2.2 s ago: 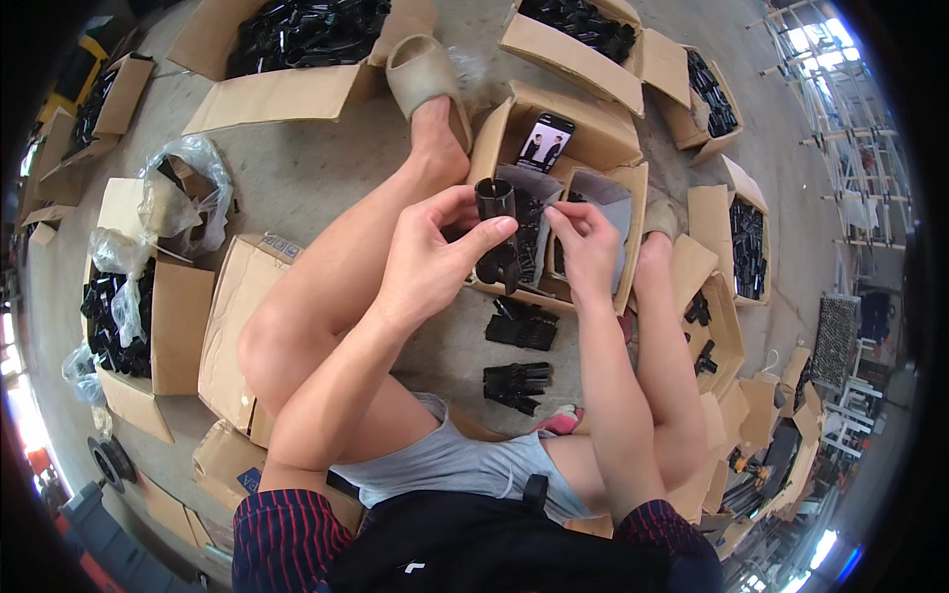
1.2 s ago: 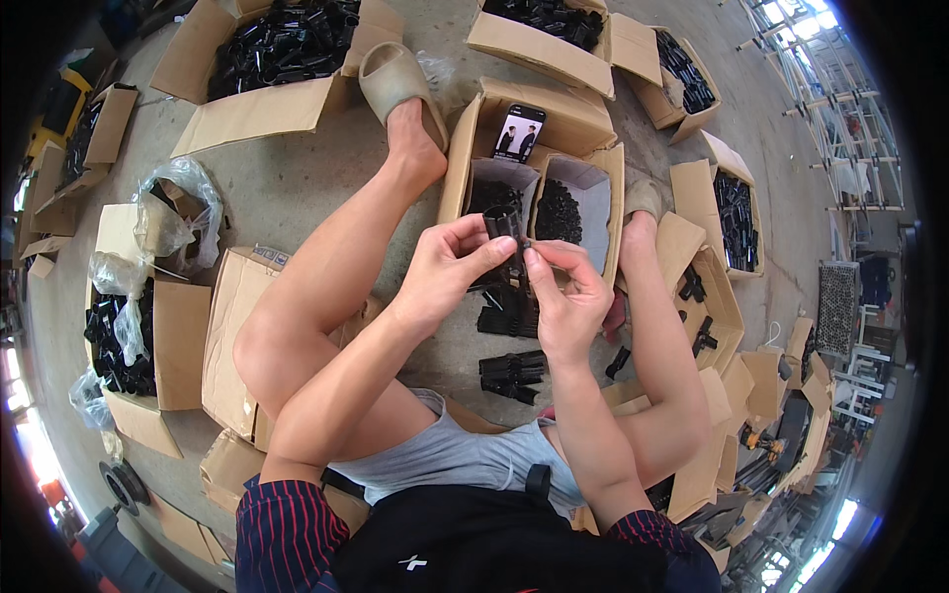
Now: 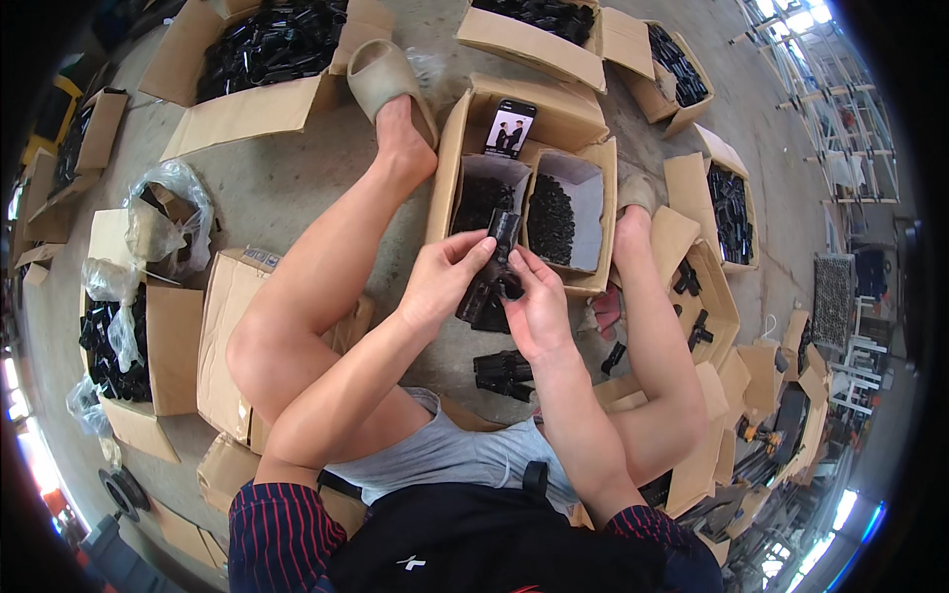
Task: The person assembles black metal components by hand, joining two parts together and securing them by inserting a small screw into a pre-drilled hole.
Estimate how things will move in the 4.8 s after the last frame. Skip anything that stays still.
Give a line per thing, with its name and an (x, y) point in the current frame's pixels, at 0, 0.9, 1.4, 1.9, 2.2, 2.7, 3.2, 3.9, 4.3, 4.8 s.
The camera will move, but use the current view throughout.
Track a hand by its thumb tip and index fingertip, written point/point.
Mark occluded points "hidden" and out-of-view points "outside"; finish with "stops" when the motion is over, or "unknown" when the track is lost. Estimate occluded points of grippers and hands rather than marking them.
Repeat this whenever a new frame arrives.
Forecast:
black T-shaped pipe joint: (491, 268) (487, 260) (500, 258) (494, 252) stops
left hand: (490, 243)/(498, 242) (476, 251)/(490, 254) (491, 251)/(496, 248) (478, 243)/(483, 239) (481, 246)/(474, 235) stops
right hand: (514, 254)/(503, 242) (539, 223)/(541, 219) (535, 229)/(541, 225) (531, 229)/(533, 217) (497, 248)/(502, 242) (496, 248)/(503, 243) (503, 252)/(509, 244) (508, 250)/(514, 251) (505, 242)/(510, 247) (497, 249)/(503, 250)

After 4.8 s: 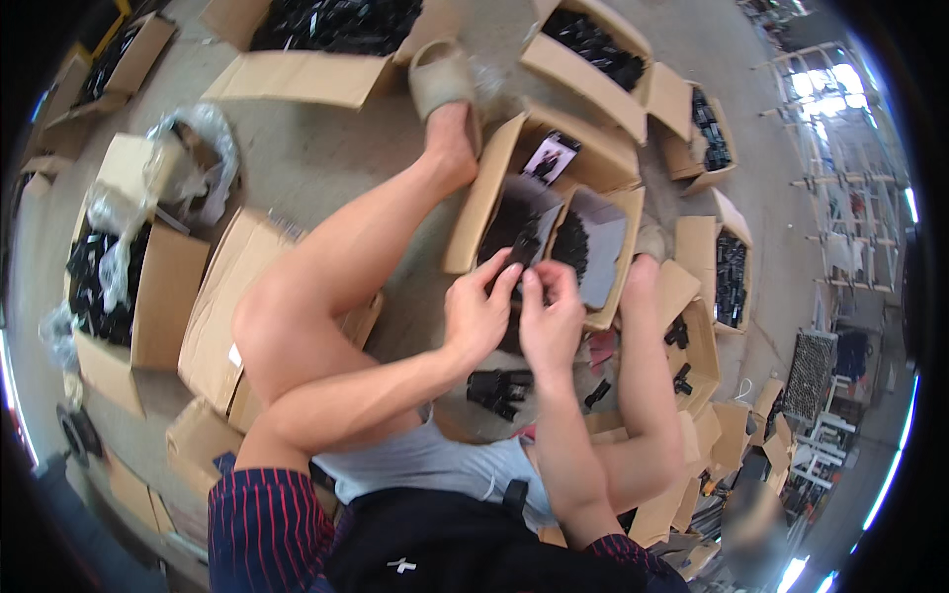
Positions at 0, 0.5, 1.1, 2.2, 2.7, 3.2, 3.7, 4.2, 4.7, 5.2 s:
black T-shaped pipe joint: (520, 270) (512, 273) (506, 280) (547, 295) (557, 300) (551, 255) (491, 207) (496, 211) (507, 223) (512, 263)
small black screw: hidden hidden hidden hidden hidden hidden hidden hidden (548, 225) (516, 249)
left hand: (514, 269)/(506, 254) (505, 268)/(497, 251) (502, 272)/(491, 255) (539, 313)/(534, 286) (541, 338)/(543, 317) (516, 290)/(524, 255) (440, 229)/(461, 186) (454, 232)/(471, 195) (460, 245)/(478, 195) (487, 275)/(509, 226)
right hand: (532, 270)/(534, 273) (525, 273)/(533, 272) (523, 280)/(530, 277) (575, 287)/(556, 293) (565, 314)/(568, 297) (612, 290)/(606, 276) (535, 247)/(532, 241) (515, 249)/(516, 234) (550, 248)/(549, 226) (524, 259)/(530, 251)

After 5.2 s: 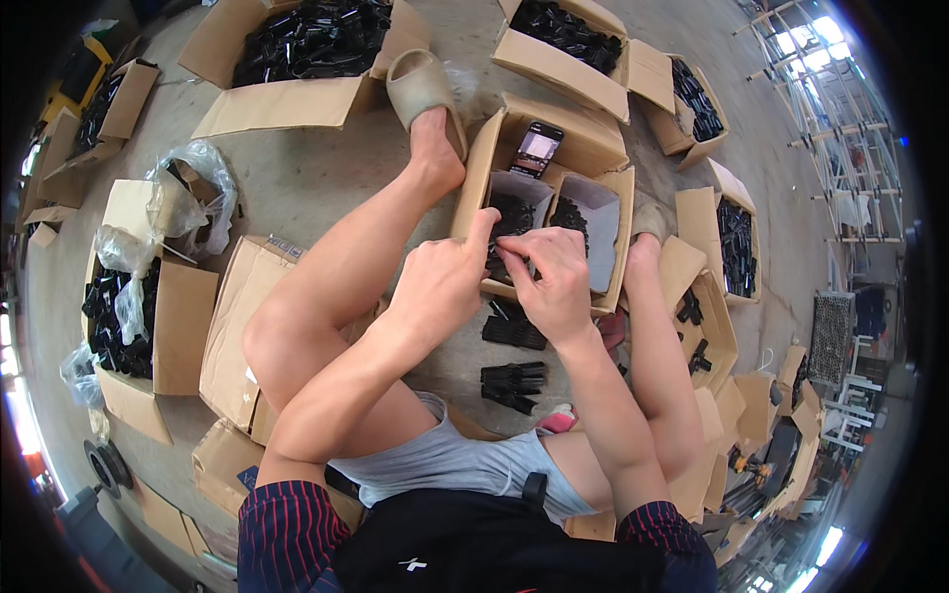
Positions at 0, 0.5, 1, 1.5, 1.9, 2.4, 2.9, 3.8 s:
black T-shaped pipe joint: (495, 258) (495, 261) (515, 225) (514, 187) (495, 170) (500, 188) (500, 189) (509, 196)
left hand: (475, 273)/(488, 222) (475, 271)/(480, 233) (489, 257)/(479, 227) (488, 217)/(491, 212) (476, 207)/(479, 200) (488, 227)/(479, 217) (493, 232)/(481, 219) (502, 239)/(483, 223)
right hand: (506, 252)/(510, 244) (506, 258)/(503, 252) (587, 229)/(586, 227) (569, 261)/(571, 256) (566, 229)/(568, 219) (518, 216)/(522, 212) (517, 212)/(518, 210) (524, 225)/(525, 218)

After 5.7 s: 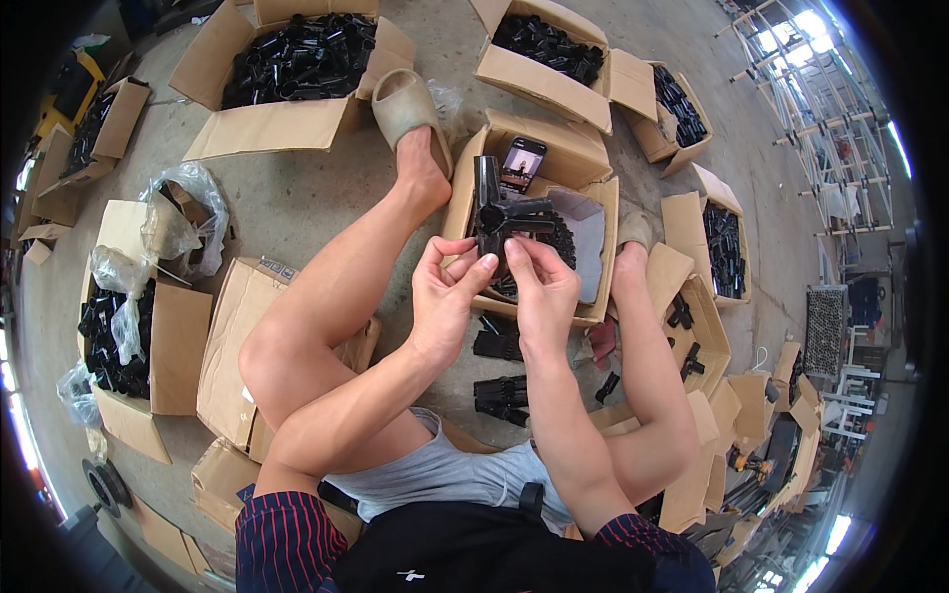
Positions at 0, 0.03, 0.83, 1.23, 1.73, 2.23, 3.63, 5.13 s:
black T-shaped pipe joint: (495, 215) (496, 215) (500, 215) (499, 216) (500, 217) (501, 219) (507, 223) (550, 315)
left hand: (488, 258)/(470, 244) (488, 257)/(470, 244) (491, 259)/(471, 246) (491, 259)/(471, 246) (493, 262)/(473, 247) (492, 264)/(473, 251) (494, 263)/(484, 253) (536, 338)/(534, 312)
right hand: (511, 246)/(510, 240) (511, 248)/(510, 241) (516, 244)/(517, 242) (516, 242)/(515, 245) (514, 246)/(515, 247) (515, 246)/(512, 245) (544, 252)/(536, 244) (614, 318)/(607, 315)

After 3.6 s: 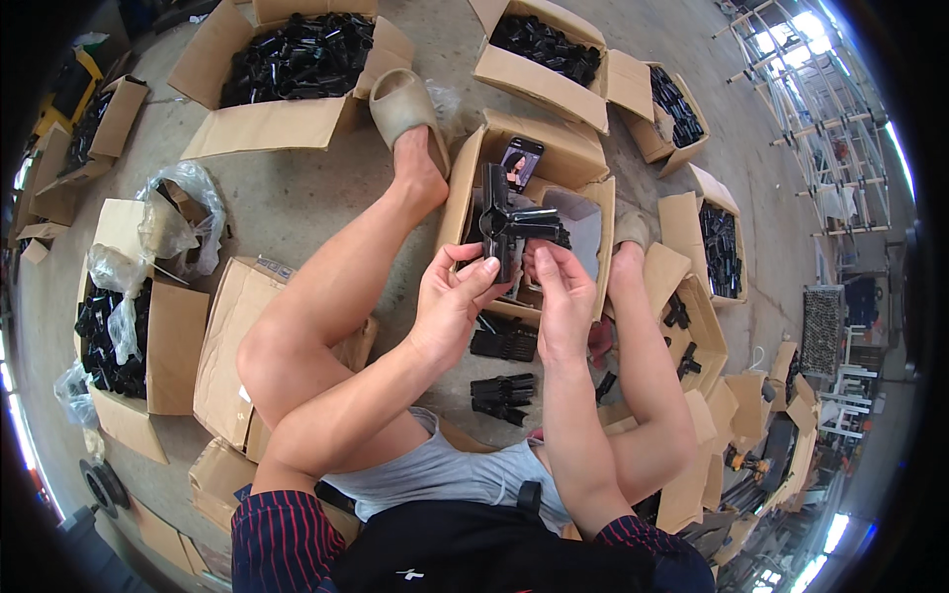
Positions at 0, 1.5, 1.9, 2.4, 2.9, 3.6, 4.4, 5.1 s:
black T-shaped pipe joint: (503, 222) (543, 314) (687, 356) stops
black metal clamp half: hidden hidden hidden (486, 325) (486, 325) (468, 313) (489, 313) (479, 331)
left hand: (491, 262)/(481, 252) (533, 336)/(531, 311) (508, 354)/(507, 349) (482, 382)/(479, 369) (479, 357)/(482, 337) (471, 332)/(469, 323) (502, 321)/(485, 323) (486, 333)/(468, 335)
right hand: (540, 251)/(532, 242) (610, 317)/(604, 314) (648, 343)/(650, 339) (518, 387)/(531, 374) (566, 346)/(577, 343) (574, 368)/(591, 369) (723, 462)/(707, 455) (646, 502)/(667, 496)

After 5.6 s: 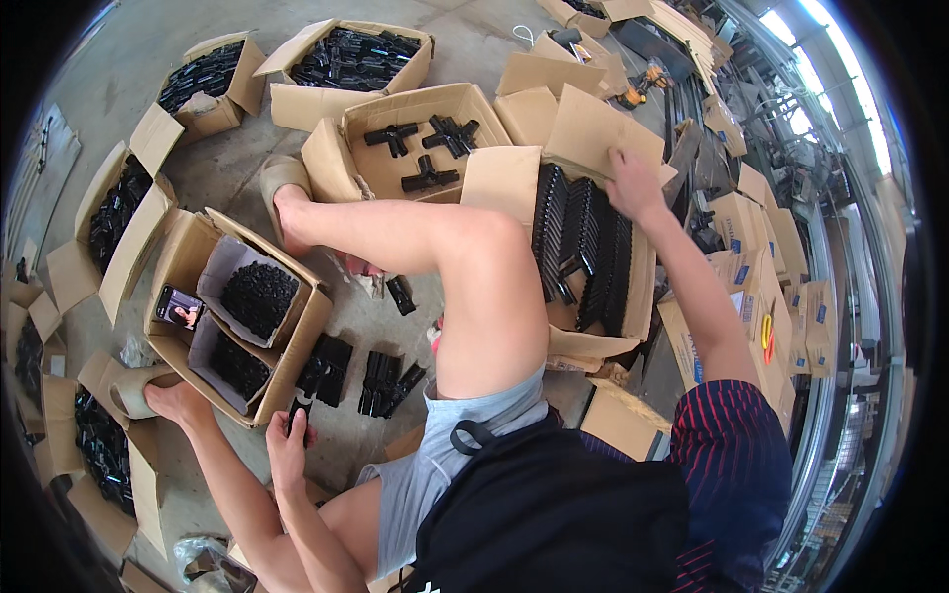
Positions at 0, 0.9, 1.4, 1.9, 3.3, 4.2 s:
black metal clamp half: (298, 415) (303, 409) (306, 404) (311, 404) (306, 405) (200, 427)
stack of black clamp halves: (550, 222) (550, 222) (550, 222) (553, 239) (561, 262) (361, 401)
single black clamp half: (574, 273) (574, 294) hidden hidden hidden hidden
left hand: (299, 408)/(299, 422) (303, 405)/(302, 419) (308, 402)/(307, 415) (316, 404)/(312, 416) (316, 398)/(309, 410) (187, 428)/(198, 430)
right hand: (610, 186)/(614, 146) (577, 297)/(580, 287) (530, 293)/(539, 238) (540, 293)/(536, 237) (559, 284)/(584, 233) (414, 365)/(388, 313)

